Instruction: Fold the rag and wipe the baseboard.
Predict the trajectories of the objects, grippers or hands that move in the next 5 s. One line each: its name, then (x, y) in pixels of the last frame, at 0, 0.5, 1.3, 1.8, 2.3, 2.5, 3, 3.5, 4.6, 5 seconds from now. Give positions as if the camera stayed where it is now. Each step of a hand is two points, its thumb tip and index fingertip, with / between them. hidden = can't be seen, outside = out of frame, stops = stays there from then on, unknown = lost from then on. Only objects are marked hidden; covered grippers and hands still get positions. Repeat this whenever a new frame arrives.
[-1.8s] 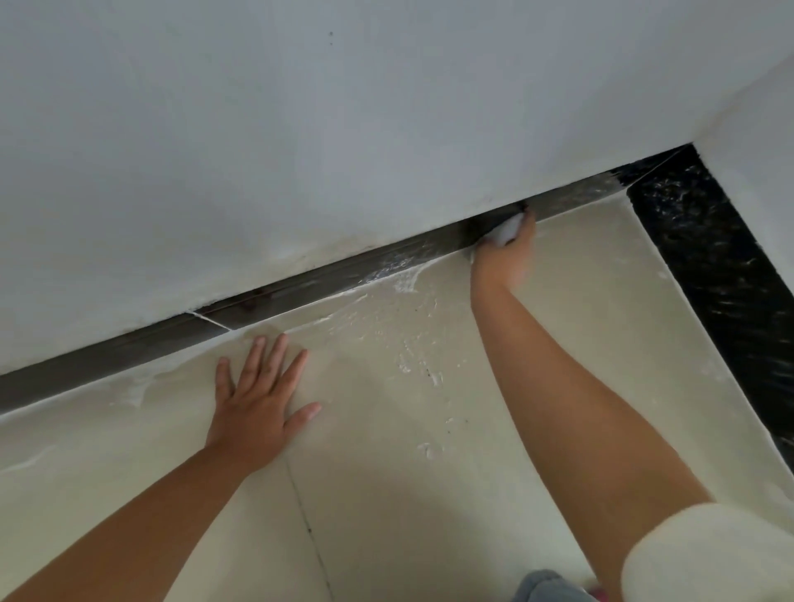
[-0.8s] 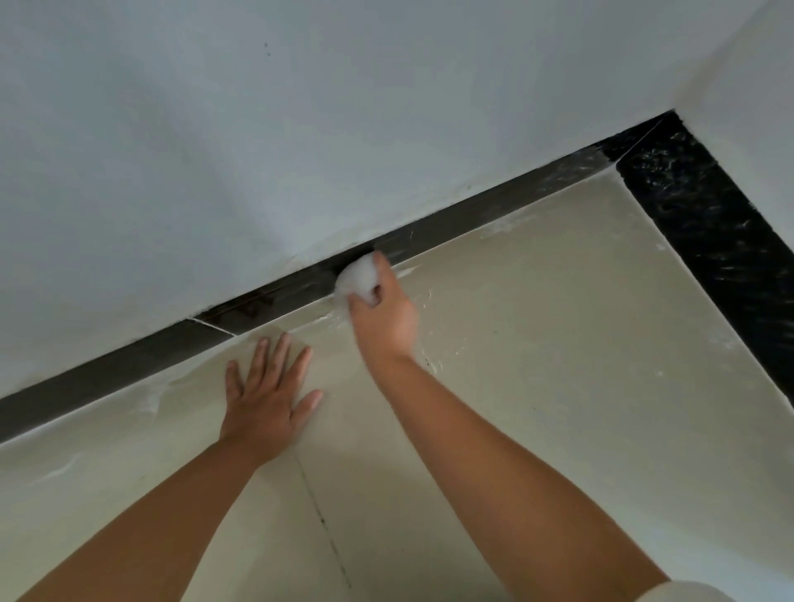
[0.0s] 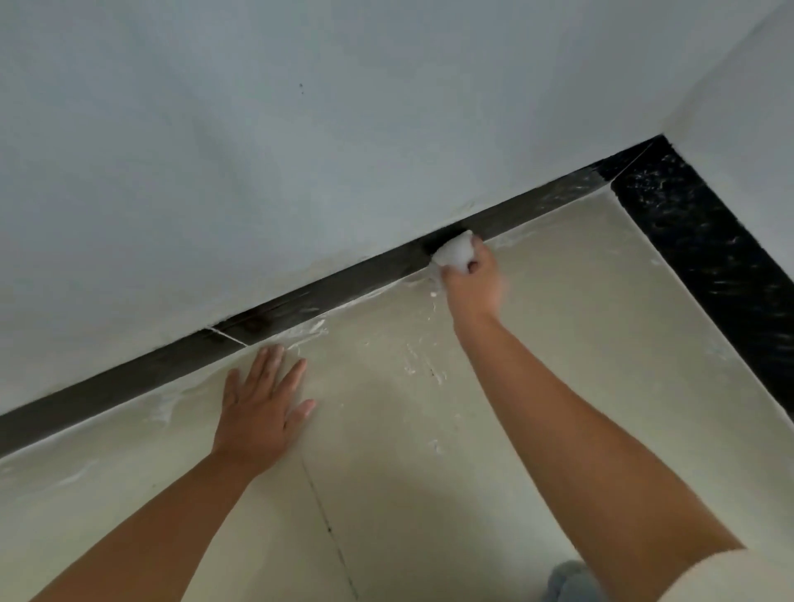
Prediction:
white rag: (454, 253) (600, 173) (629, 168) (584, 188) (621, 171) (570, 201) (633, 165) (579, 199) (665, 300) (667, 260)
left hand: (313, 398)/(301, 349) (396, 376)/(366, 346) (486, 300)/(484, 268) (483, 313)/(488, 272) (485, 311)/(467, 300) (484, 313)/(463, 303) (484, 312)/(482, 266) (485, 313)/(483, 266) (680, 288)/(654, 220) (660, 249)/(692, 221)
right hand: (446, 265)/(471, 231) (590, 189)/(614, 152) (625, 185)/(651, 146) (581, 207)/(597, 164) (610, 187)/(642, 151) (564, 218)/(590, 177) (625, 178)/(656, 147) (583, 211)/(595, 175) (662, 305)/(712, 262) (682, 293)/(711, 267)

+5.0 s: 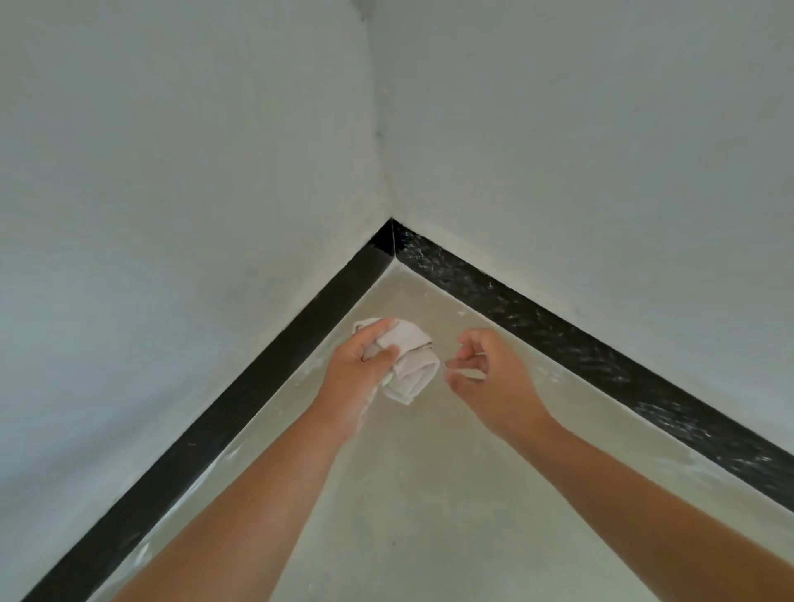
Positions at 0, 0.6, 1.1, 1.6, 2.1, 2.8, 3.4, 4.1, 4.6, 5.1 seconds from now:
white rag: (402, 357) (378, 306) (369, 277) (386, 273) (398, 271) (397, 246) (397, 249) (409, 274) (430, 277) (428, 263)
left hand: (398, 345)/(402, 317) (376, 304)/(378, 284) (368, 270)/(368, 261) (389, 276)/(378, 265) (394, 280)/(395, 256) (400, 251)/(380, 219) (396, 255)/(383, 222) (407, 281)/(397, 249) (431, 283)/(417, 249) (431, 266)/(413, 232)
right hand: (441, 372)/(446, 344) (474, 436)/(470, 425) (461, 447)/(472, 428) (458, 438)/(464, 421) (452, 409)/(457, 366) (457, 426)/(468, 420) (458, 411)/(472, 412) (456, 425)/(471, 409) (457, 423)/(471, 408) (460, 430)/(471, 412)

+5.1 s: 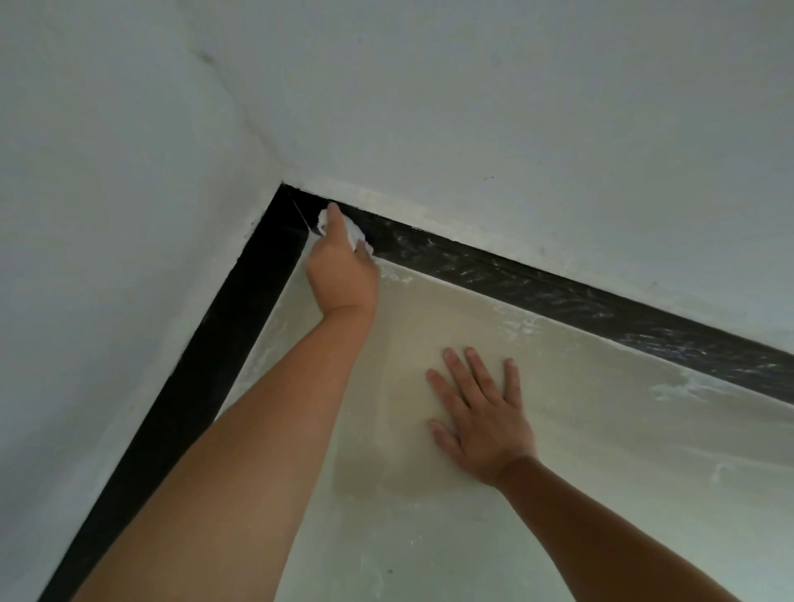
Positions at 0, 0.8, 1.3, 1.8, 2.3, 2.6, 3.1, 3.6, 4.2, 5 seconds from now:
white rag: (349, 232) (347, 274) (428, 256) (440, 272) (515, 295) (375, 278) (470, 290) (431, 263) (546, 301) (543, 295)
left hand: (354, 235)/(320, 196) (351, 286)/(329, 240) (435, 268)/(412, 228) (439, 280)/(427, 238) (509, 304)/(505, 262) (376, 280)/(348, 246) (479, 300)/(454, 261) (445, 278)/(411, 238) (561, 314)/(529, 267) (553, 302)/(536, 254)
right hand: (437, 421)/(445, 391) (496, 424)/(500, 373) (494, 435)/(499, 375) (496, 434)/(500, 375) (494, 435)/(500, 375) (495, 436)/(498, 377) (495, 435)/(498, 378) (581, 473)/(573, 400) (596, 500)/(606, 434) (614, 546)/(621, 460)

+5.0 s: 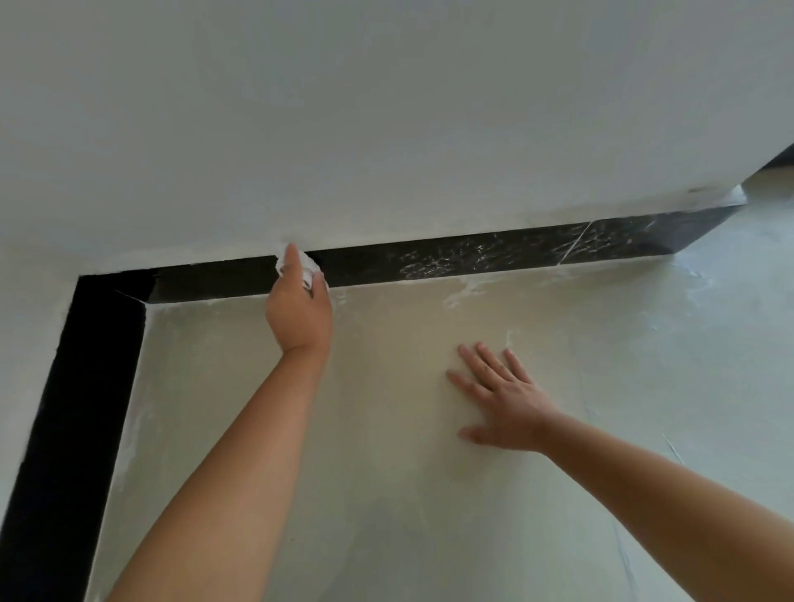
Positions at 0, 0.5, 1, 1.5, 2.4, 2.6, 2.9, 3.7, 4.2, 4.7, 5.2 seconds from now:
white rag: (303, 269) (361, 300) (301, 291) (360, 288) (466, 283) (387, 278) (468, 257) (396, 283) (373, 323) (413, 279) (439, 266)
left hand: (310, 271)/(281, 243) (362, 308)/(341, 276) (310, 292)/(280, 276) (359, 295)/(338, 266) (459, 301)/(461, 260) (386, 287)/(369, 252) (465, 272)/(459, 231) (395, 278)/(386, 259) (382, 322)/(356, 299) (421, 287)/(430, 281) (451, 274)/(446, 258)
right hand: (457, 430)/(443, 364) (457, 426)/(441, 361) (461, 448)/(458, 385) (456, 432)/(438, 361) (546, 398)/(526, 358) (537, 398)/(520, 359) (527, 406)/(519, 359) (529, 428)/(515, 365) (534, 431)/(513, 369) (533, 434)/(511, 368) (536, 438)/(516, 372)

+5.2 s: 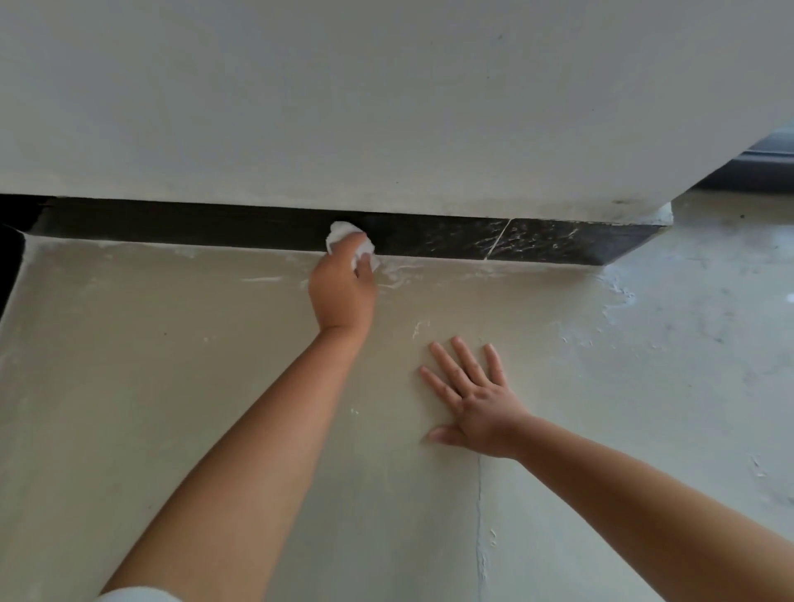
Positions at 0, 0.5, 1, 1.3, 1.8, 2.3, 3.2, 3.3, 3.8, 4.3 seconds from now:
white rag: (350, 242) (356, 254) (431, 231) (409, 232) (556, 241) (534, 256) (530, 248) (469, 253) (518, 255) (631, 266)
left hand: (361, 252)/(360, 234) (362, 269)/(362, 248) (432, 244)/(434, 221) (414, 245)/(417, 224) (565, 258)/(571, 232) (539, 271)/(543, 240) (524, 273)/(527, 238) (471, 270)/(467, 237) (522, 276)/(521, 241) (640, 275)/(631, 242)
right hand: (425, 434)/(417, 365) (425, 431)/(420, 364) (448, 425)/(430, 362) (546, 407)/(544, 348) (570, 383)/(554, 378) (607, 368)/(582, 368) (608, 374)/(588, 369) stops

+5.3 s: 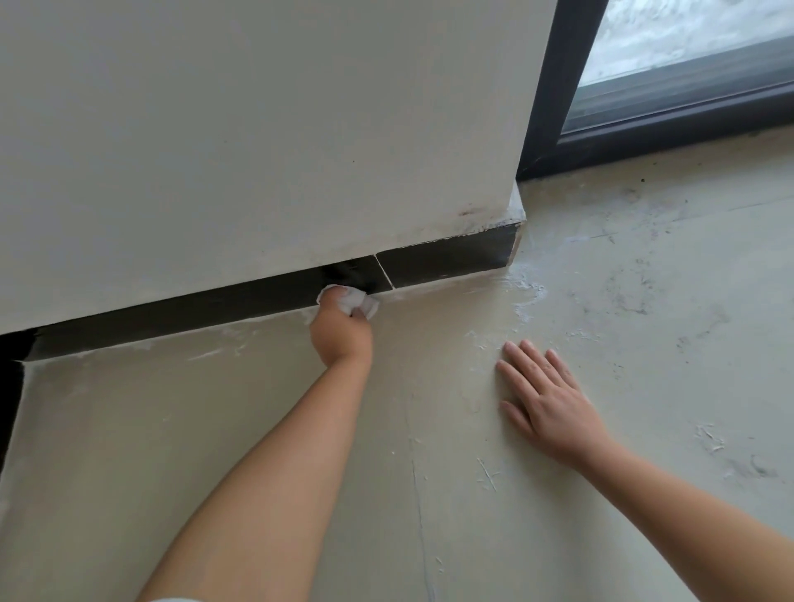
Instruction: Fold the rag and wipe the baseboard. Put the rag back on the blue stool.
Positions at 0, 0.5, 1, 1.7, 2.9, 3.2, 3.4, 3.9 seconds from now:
white rag: (351, 302) (504, 275) (322, 351) hidden hidden hidden hidden hidden
left hand: (348, 309)/(341, 289) (505, 290)/(500, 275) (323, 356)/(309, 315) unknown
right hand: (502, 378)/(513, 368) (516, 377)/(525, 370) (465, 369)/(471, 358) unknown

